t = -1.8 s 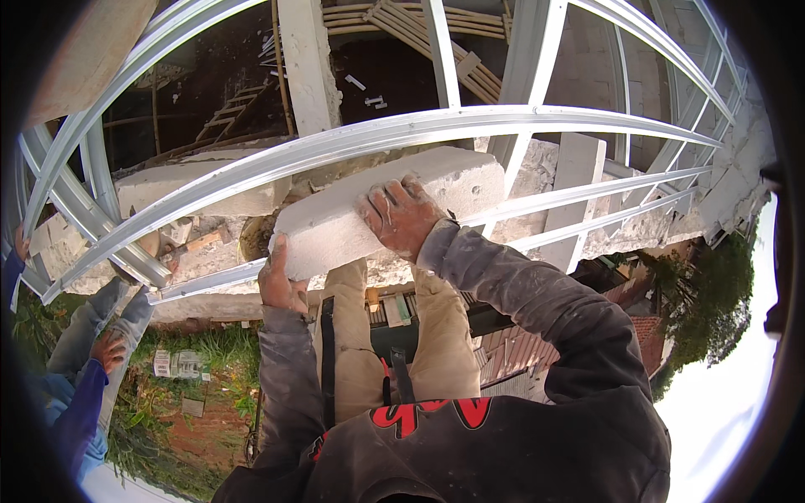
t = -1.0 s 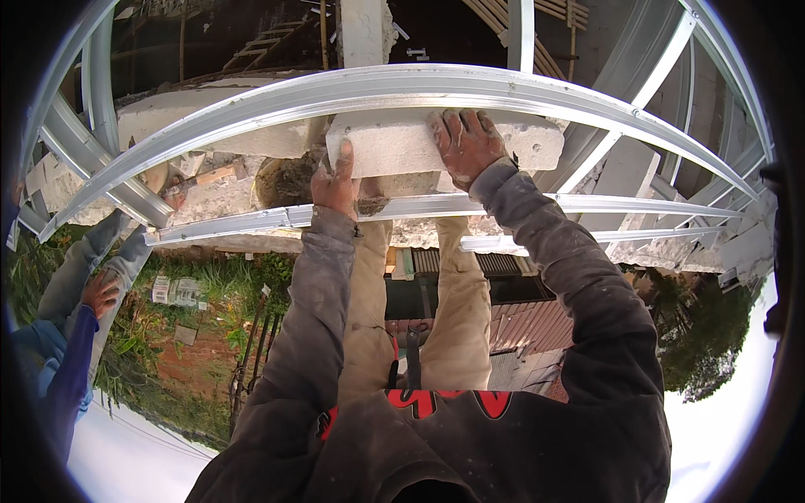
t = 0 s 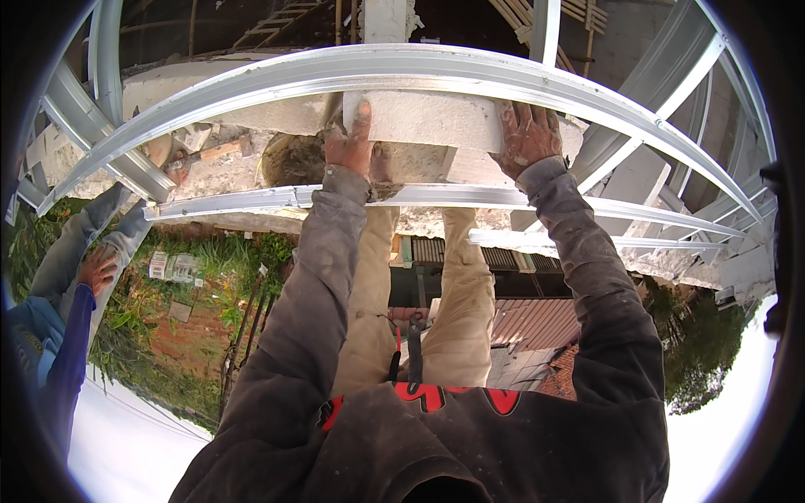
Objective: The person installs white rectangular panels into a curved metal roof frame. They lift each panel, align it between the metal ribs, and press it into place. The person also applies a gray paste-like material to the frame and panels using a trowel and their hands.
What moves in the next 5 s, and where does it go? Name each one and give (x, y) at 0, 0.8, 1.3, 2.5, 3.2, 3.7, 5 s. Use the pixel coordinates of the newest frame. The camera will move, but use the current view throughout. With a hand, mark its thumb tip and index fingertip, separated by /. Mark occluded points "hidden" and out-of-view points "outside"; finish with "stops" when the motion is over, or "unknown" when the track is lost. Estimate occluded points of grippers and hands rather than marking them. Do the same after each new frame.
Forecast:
white rectangular concrete block: (453, 122) (488, 120) (471, 110) (484, 101) (490, 116) (462, 95) (469, 117)
left hand: (366, 110)/(356, 108) (399, 165)/(391, 110) (388, 130)/(381, 70) (395, 124)/(412, 68) (397, 131)/(398, 75) (402, 126)/(390, 75) (406, 144)/(407, 86)
right hand: (493, 153)/(501, 101) (490, 161)/(533, 129) (498, 152)/(536, 124) (524, 106)/(508, 127) (538, 129)/(538, 145) (572, 121)/(544, 120) (518, 113)/(517, 118)

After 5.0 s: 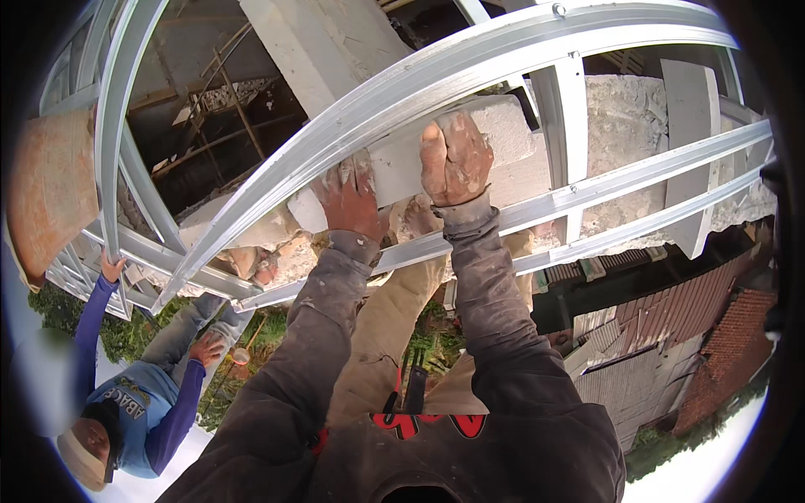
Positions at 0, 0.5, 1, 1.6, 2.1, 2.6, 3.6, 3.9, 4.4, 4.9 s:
white rectangular concrete block: (405, 163) (406, 168) (395, 158) (366, 176) (365, 182) (383, 171) (380, 182) stops
left hand: (390, 207)/(355, 161) (398, 184)/(383, 153) (357, 184)/(374, 174) (359, 169)/(366, 169) (353, 173)/(357, 174) (378, 184)/(374, 184) (315, 298)/(321, 302) (351, 331)/(353, 339) (324, 381)/(326, 389) (318, 397)/(325, 405)
right hand: (426, 138)/(434, 141) (402, 202)/(396, 128) (412, 188)/(396, 122) (330, 204)/(357, 189) (331, 222)/(368, 211) (352, 203)/(367, 188) (362, 167)/(385, 106) (344, 178)/(369, 121) (336, 180)/(352, 139) (340, 176)/(361, 139)

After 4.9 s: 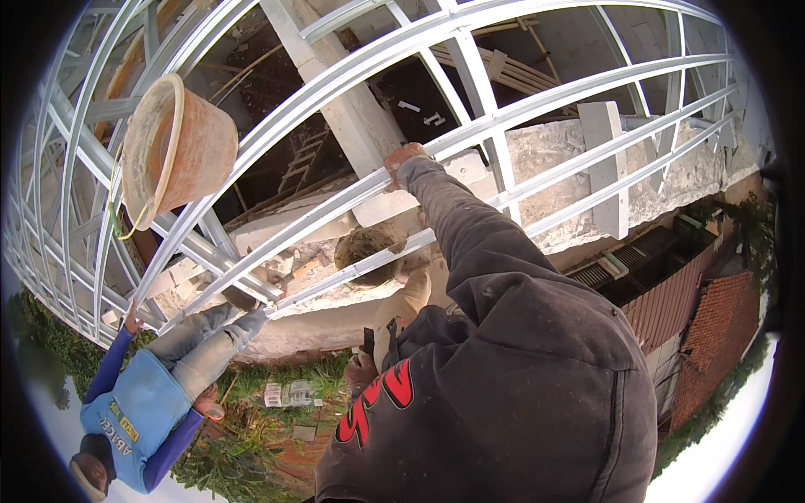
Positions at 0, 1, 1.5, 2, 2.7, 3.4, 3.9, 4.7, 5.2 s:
trowel with wooden handle: hidden (243, 282) (243, 282) (245, 270) (241, 285) (255, 305) (386, 287) (398, 249) (394, 254)
left hand: (363, 351)/(366, 362) (380, 313)/(371, 315) (311, 264)/(313, 285) (310, 270)/(311, 285) (316, 259)/(317, 278) (312, 268)/(312, 288) (318, 265)/(308, 260) (306, 267)/(302, 281) (311, 278)/(305, 277)
right hand: (390, 191)/(399, 172) (344, 225)/(323, 204) (248, 294)/(242, 288) (248, 267)/(241, 263) (238, 284)/(237, 280) (265, 300)/(270, 289) (407, 301)/(410, 285) (410, 257)/(406, 249) (396, 248)/(399, 244)

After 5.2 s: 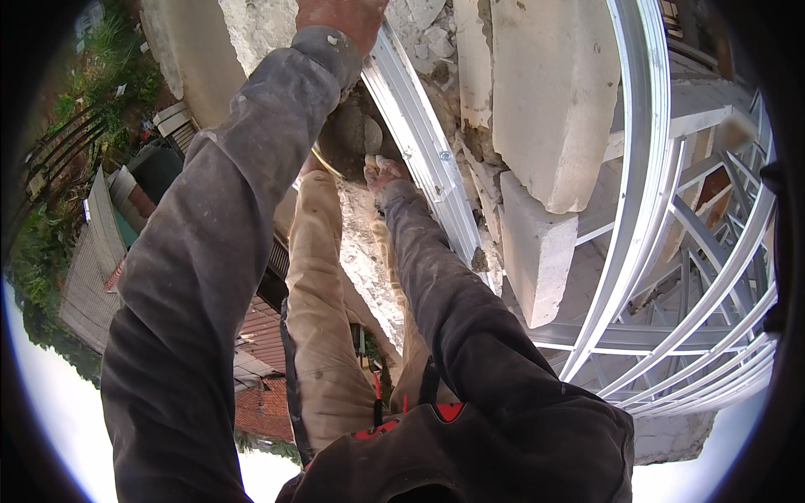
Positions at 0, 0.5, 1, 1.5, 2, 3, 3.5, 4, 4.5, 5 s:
trowel with wooden handle: (371, 148) (369, 196) (511, 348) (570, 302) (530, 295) (527, 299) (529, 301) (525, 287) (522, 278) (512, 282)
left hand: (352, 4)/outside outside (432, 178)/(445, 149) (484, 124)/(483, 131) (488, 117)/(484, 125) (480, 114)/(483, 117) (495, 123)/(484, 123) (498, 122)/(493, 124) (496, 121)/(489, 123) (489, 122)/(481, 121)
right hand: (390, 160)/(385, 153) (370, 233)/(382, 202) (492, 389)/(505, 367) (539, 329)/(564, 317) (527, 322)/(502, 311) (532, 316)/(499, 307) (529, 317)/(503, 307) (524, 313)/(497, 303) (525, 302)/(496, 297) (515, 307)/(489, 297)

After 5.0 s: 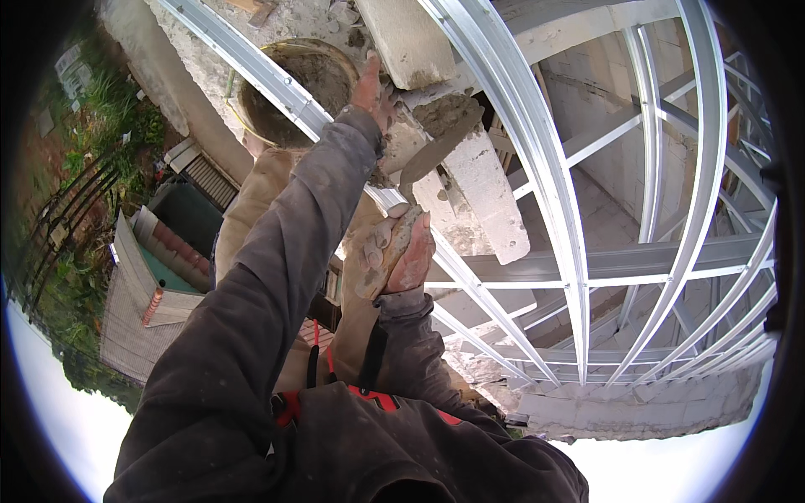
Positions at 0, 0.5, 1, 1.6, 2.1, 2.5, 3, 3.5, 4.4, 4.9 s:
trowel with wooden handle: (410, 186) (399, 163) (403, 226) (314, 111) (309, 117) (308, 116) (311, 194) (491, 220) (414, 206) (402, 170)
left hand: (373, 54)/(385, 62) (375, 54)/(387, 61) (368, 56)/(382, 72) (236, 175)/(252, 181) (232, 168)/(250, 174) (226, 178)/(244, 179) (122, 164)/(158, 125) (360, 69)/(386, 86) (368, 66)/(386, 80) (369, 69)/(394, 71)
right hand: (435, 220)/(402, 214) (431, 200)/(388, 196) (419, 273)/(391, 271) (306, 143)/(317, 132) (301, 124)/(309, 129) (304, 133)/(316, 134) (328, 249)/(334, 230) (449, 262)/(473, 246) (434, 225)/(401, 223) (423, 204)/(386, 206)

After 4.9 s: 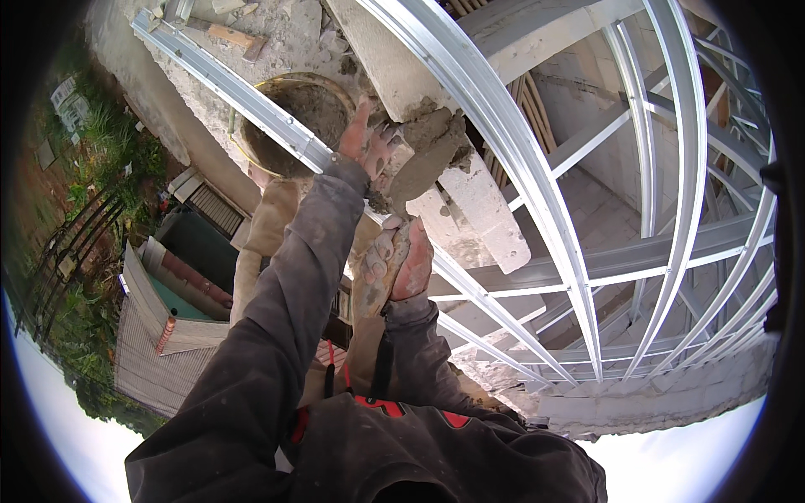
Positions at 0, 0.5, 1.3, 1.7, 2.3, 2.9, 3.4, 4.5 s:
trowel with wooden handle: (402, 196) (387, 187) (421, 223) (400, 196) (392, 248) (314, 139) (302, 173) (443, 247)
left hand: (363, 101)/(387, 99) (366, 103)/(380, 99) (368, 109)/(384, 106) (364, 112)/(371, 111) (374, 120)/(376, 118) (245, 222)/(260, 221) (221, 244)/(240, 235) (371, 126)/(382, 131)
right hand: (425, 226)/(391, 231) (417, 217)/(382, 225) (441, 240)/(410, 244) (423, 226)/(395, 232) (413, 273)/(388, 276) (311, 165)/(318, 161) (308, 195)/(311, 183) (463, 283)/(437, 278)

